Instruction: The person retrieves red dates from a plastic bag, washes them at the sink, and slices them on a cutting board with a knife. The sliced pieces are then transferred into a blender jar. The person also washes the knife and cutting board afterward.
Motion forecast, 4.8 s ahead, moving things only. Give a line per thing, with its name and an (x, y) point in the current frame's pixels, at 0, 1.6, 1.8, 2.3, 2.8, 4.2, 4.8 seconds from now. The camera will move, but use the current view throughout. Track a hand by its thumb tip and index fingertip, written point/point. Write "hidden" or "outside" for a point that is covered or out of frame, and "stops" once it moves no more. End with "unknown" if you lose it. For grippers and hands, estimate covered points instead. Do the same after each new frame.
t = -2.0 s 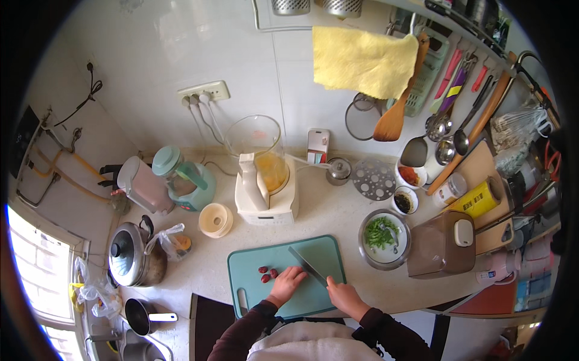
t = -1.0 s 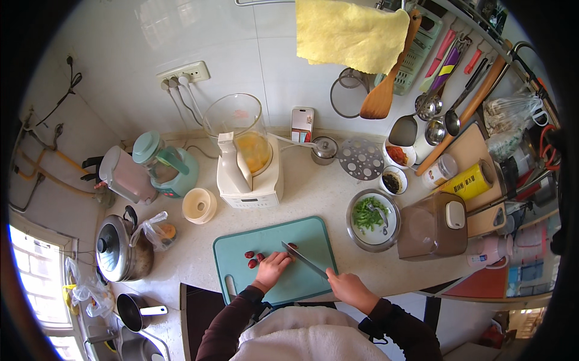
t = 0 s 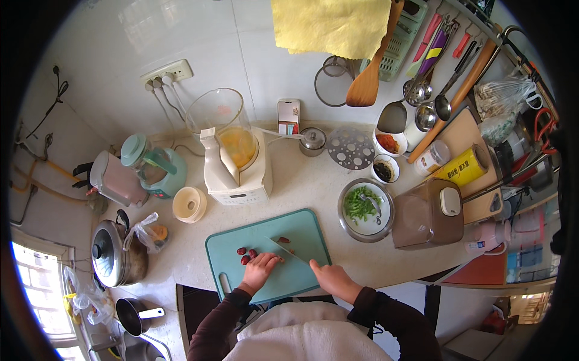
kitchen knife: (292, 254) (295, 265) (297, 265) (294, 259) (299, 243) (299, 260) (307, 264)
left hand: (273, 266)/(278, 260) (276, 266)/(279, 261) (275, 267)/(278, 262) (279, 270)/(281, 262) (126, 321)/(122, 316) (152, 308)/(150, 310) (261, 256)/(261, 250)
right hand: (321, 275)/(317, 263) (328, 285)/(322, 274) (329, 286)/(325, 277) (323, 277)/(318, 267) (331, 267)/(330, 251) (323, 280)/(324, 273) (333, 281)/(328, 273)

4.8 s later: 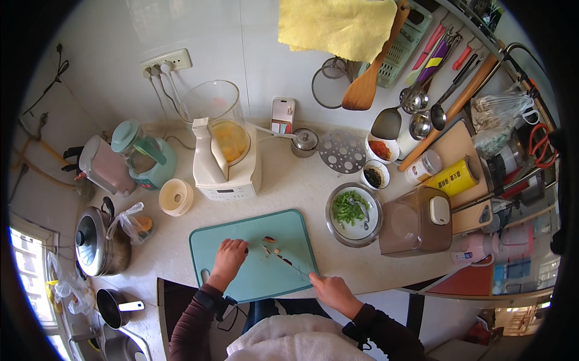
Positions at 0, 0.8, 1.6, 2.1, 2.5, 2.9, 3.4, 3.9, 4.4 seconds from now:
kitchen knife: (291, 265) (282, 269) (265, 256) (279, 270) (265, 265) (269, 257) (271, 268) (268, 257) (272, 265)
red date: (245, 250) (258, 260) (261, 261) (259, 264) stops
left hand: (245, 254)/(245, 249) (261, 269)/(261, 263) (261, 269)/(262, 263) (259, 271)/(260, 266) (256, 270)/(258, 267) (254, 271)/(255, 266) stops
right hand: (317, 284)/(313, 276) (316, 290)/(312, 282) (292, 277)/(288, 265) (309, 289)/(304, 280) (297, 290)/(293, 280) (303, 282)/(296, 269) (306, 290)/(303, 282) (294, 281)/(290, 267) (307, 285)/(301, 275)

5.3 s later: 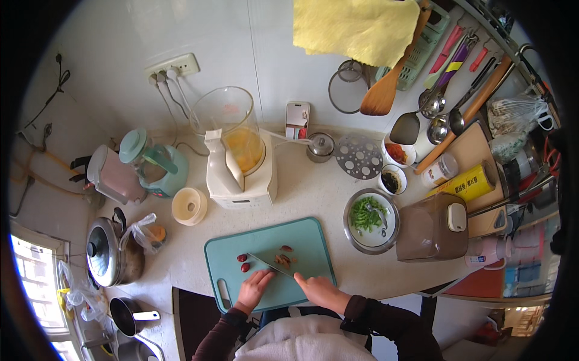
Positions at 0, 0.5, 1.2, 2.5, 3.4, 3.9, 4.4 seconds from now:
kitchen knife: (274, 265) (287, 277) (289, 274) (291, 258) (301, 270) (302, 284) (303, 278)
left hand: (266, 283)/(273, 274) (267, 282)/(272, 275) (268, 279)/(271, 274) (102, 331)/(103, 328) (89, 307)/(87, 304) (259, 281)/(262, 270) (281, 266)/(287, 262)
right hand: (308, 288)/(298, 275) (322, 298)/(316, 288) (322, 295)/(317, 285) (322, 280)/(321, 265) (325, 289)/(324, 284) (338, 291)/(327, 286) (338, 279)/(328, 275)

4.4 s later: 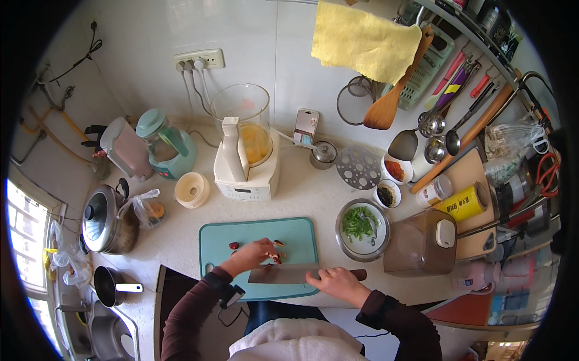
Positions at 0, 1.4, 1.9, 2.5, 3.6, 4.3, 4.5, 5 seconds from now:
kitchen knife: (289, 273) (276, 277) (265, 272) (276, 275) (264, 269) (268, 259) (270, 260) (275, 270)
left hand: (270, 259)/(276, 257) (252, 272)/(254, 267) (251, 274)/(254, 268) (249, 277)/(255, 270) (250, 275)/(254, 271) (250, 276)/(257, 268) (248, 277)/(256, 270) (257, 272)/(260, 266)
right hand: (323, 279)/(314, 274) (308, 301)/(307, 295) (293, 299)/(293, 293) (309, 295)/(306, 288) (296, 289)/(294, 284) (293, 277)/(291, 268) (302, 281)/(295, 270) (306, 290)/(299, 280)

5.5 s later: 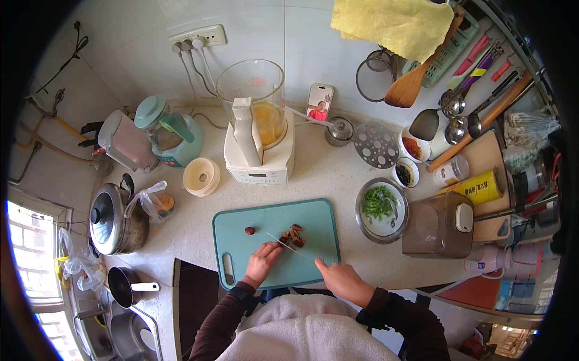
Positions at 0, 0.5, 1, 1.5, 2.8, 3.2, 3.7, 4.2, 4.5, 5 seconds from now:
kitchen knife: (294, 250) (282, 247) (289, 245) (288, 253) (297, 253) (291, 249) (291, 247) (287, 258) (281, 252) (289, 243)
left hand: (277, 256)/(282, 248) (274, 257)/(279, 250) (275, 258)/(280, 251) (276, 256)/(278, 250) (276, 257)/(280, 251) (277, 256)/(281, 252) (274, 254)/(276, 248) (275, 256)/(271, 252) (274, 255)/(269, 250) (275, 256)/(278, 251)
right hand: (329, 274)/(323, 264) (314, 274)/(310, 263) (320, 270)/(314, 257) (320, 275)/(319, 270) (330, 275)/(323, 264) (323, 275)/(315, 260) (323, 269)/(316, 256) (320, 281)/(318, 274) (312, 275)/(311, 269) (321, 264)/(315, 252)

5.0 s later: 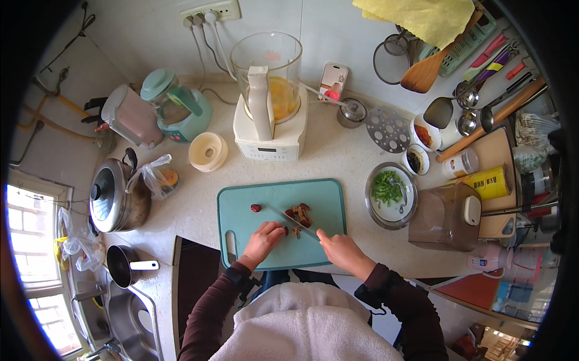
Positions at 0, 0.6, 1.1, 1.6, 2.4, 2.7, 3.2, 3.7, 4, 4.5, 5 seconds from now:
kitchen knife: (296, 223) (303, 237) (295, 237) (299, 228) (290, 230) (298, 225) (308, 221) (305, 207) (301, 200) (299, 220) (305, 226)
red date: (255, 208) (255, 208) (255, 208) (255, 208) (255, 208) (255, 208) (255, 208) (255, 208) (255, 208) (255, 208) (280, 223)
left hand: (280, 236)/(283, 231) (279, 239)/(285, 232) (279, 238)/(281, 234) (283, 236)/(282, 231) (285, 229)/(279, 224) (284, 227)/(278, 224) (236, 233)/(234, 230) (82, 271)/(83, 269) (80, 259)/(80, 258) (159, 246)/(159, 244) (280, 229)/(280, 221)
right hand: (327, 247)/(321, 233) (335, 262)/(329, 251) (330, 261)/(323, 247) (328, 256)/(323, 242) (321, 254)/(318, 248) (324, 253)/(319, 238) (330, 245)/(330, 235) (339, 242)/(340, 227) (333, 242)/(337, 227) (319, 244)/(322, 235) (330, 252)/(327, 243)

